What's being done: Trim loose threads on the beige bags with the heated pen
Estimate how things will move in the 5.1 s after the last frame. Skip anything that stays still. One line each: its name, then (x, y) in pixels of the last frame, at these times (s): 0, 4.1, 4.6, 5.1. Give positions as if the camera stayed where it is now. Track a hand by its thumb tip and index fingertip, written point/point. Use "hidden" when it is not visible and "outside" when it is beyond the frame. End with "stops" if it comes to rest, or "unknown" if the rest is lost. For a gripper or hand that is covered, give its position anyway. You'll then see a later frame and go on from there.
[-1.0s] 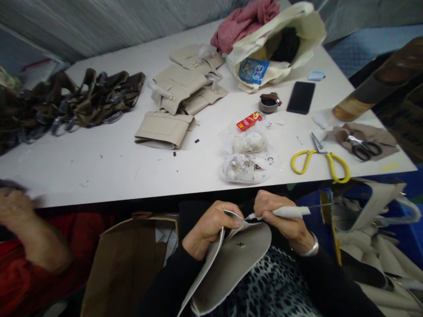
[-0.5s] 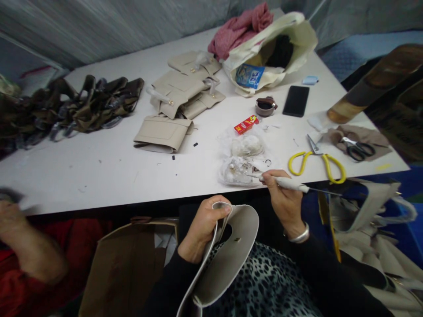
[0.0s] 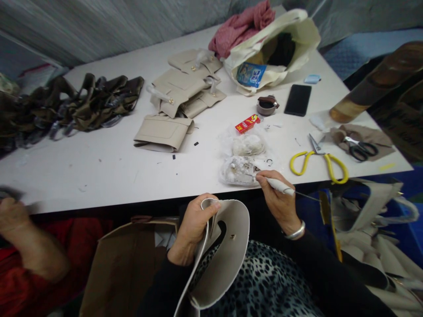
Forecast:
white wrapped pen tool: (278, 185) hidden hidden (241, 269)
beige leather bag: (217, 253) (211, 256) (202, 291) outside
left hand: (223, 204)/(217, 206) (218, 259)/(211, 256) unknown

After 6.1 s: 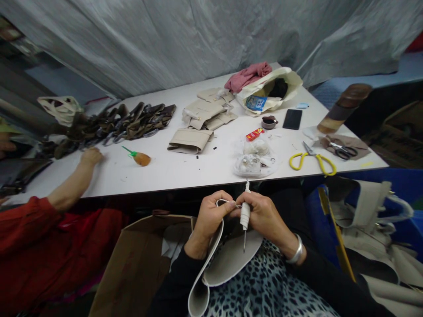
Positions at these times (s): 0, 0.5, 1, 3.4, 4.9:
white wrapped pen tool: (245, 213) (243, 208) (228, 203) hidden hidden
beige leather bag: (225, 255) (225, 245) (207, 236) hidden hidden
left hand: (238, 203)/(233, 207) (159, 214)/(163, 217) (222, 281)/(221, 251) unknown
right hand: (231, 207)/(238, 211) (231, 201)/(236, 206) (222, 201)/(228, 204) unknown

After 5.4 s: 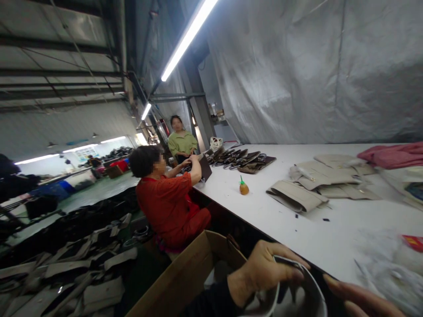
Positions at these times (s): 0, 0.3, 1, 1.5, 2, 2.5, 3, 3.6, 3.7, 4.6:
beige leather bag: (291, 295) (241, 283) outside outside outside outside outside outside outside (330, 309)
left hand: (310, 279)/(304, 265) (262, 218)/(264, 224) outside outside outside outside outside outside outside (361, 282)/(347, 280)

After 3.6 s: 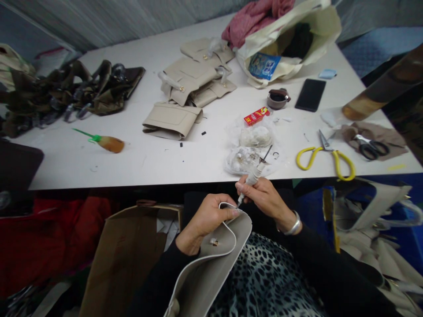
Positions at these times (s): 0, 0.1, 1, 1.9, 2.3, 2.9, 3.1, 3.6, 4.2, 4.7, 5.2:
white wrapped pen tool: (252, 179) (256, 178) (285, 175) (275, 179) (261, 183) (256, 184) (257, 184) (253, 246) (252, 227) stops
beige leather bag: (211, 262) (210, 260) (195, 243) (191, 255) (196, 259) (195, 258) (196, 258) (192, 270) (195, 279) (202, 275) (204, 273)
left hand: (240, 213)/(236, 212) (238, 212)/(235, 211) (215, 194)/(210, 195) (217, 197)/(213, 198) (222, 203)/(218, 203) (223, 200)/(219, 200) (224, 199)/(220, 200) (223, 204)/(220, 203) (230, 215)/(226, 213) (236, 212)/(232, 210) (239, 215)/(234, 212)
right hand: (236, 185)/(239, 196) (238, 184)/(240, 195) (266, 167)/(263, 167) (252, 177)/(248, 180) (237, 187)/(235, 193) (234, 187)/(232, 192) (234, 188)/(232, 193) (232, 227)/(226, 226) (226, 224)/(233, 211) (231, 226)/(236, 216) (230, 225)/(237, 216)

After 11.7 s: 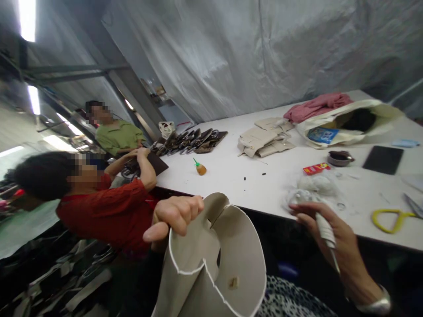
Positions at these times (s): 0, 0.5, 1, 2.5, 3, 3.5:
white wrapped pen tool: (325, 229) (271, 237) (274, 231) hidden (263, 243) (388, 221)
beige leather bag: (211, 264) (247, 293) (253, 279) (230, 246) (226, 252) (219, 237)
left hand: (128, 253)/(180, 241) (192, 286)/(226, 275) (189, 279)/(224, 265) (246, 275)/(248, 233) (246, 241)/(252, 227) (230, 184)/(229, 189)
right hand: (299, 216)/(298, 210) (251, 244)/(265, 229) (255, 231)/(269, 224) unknown

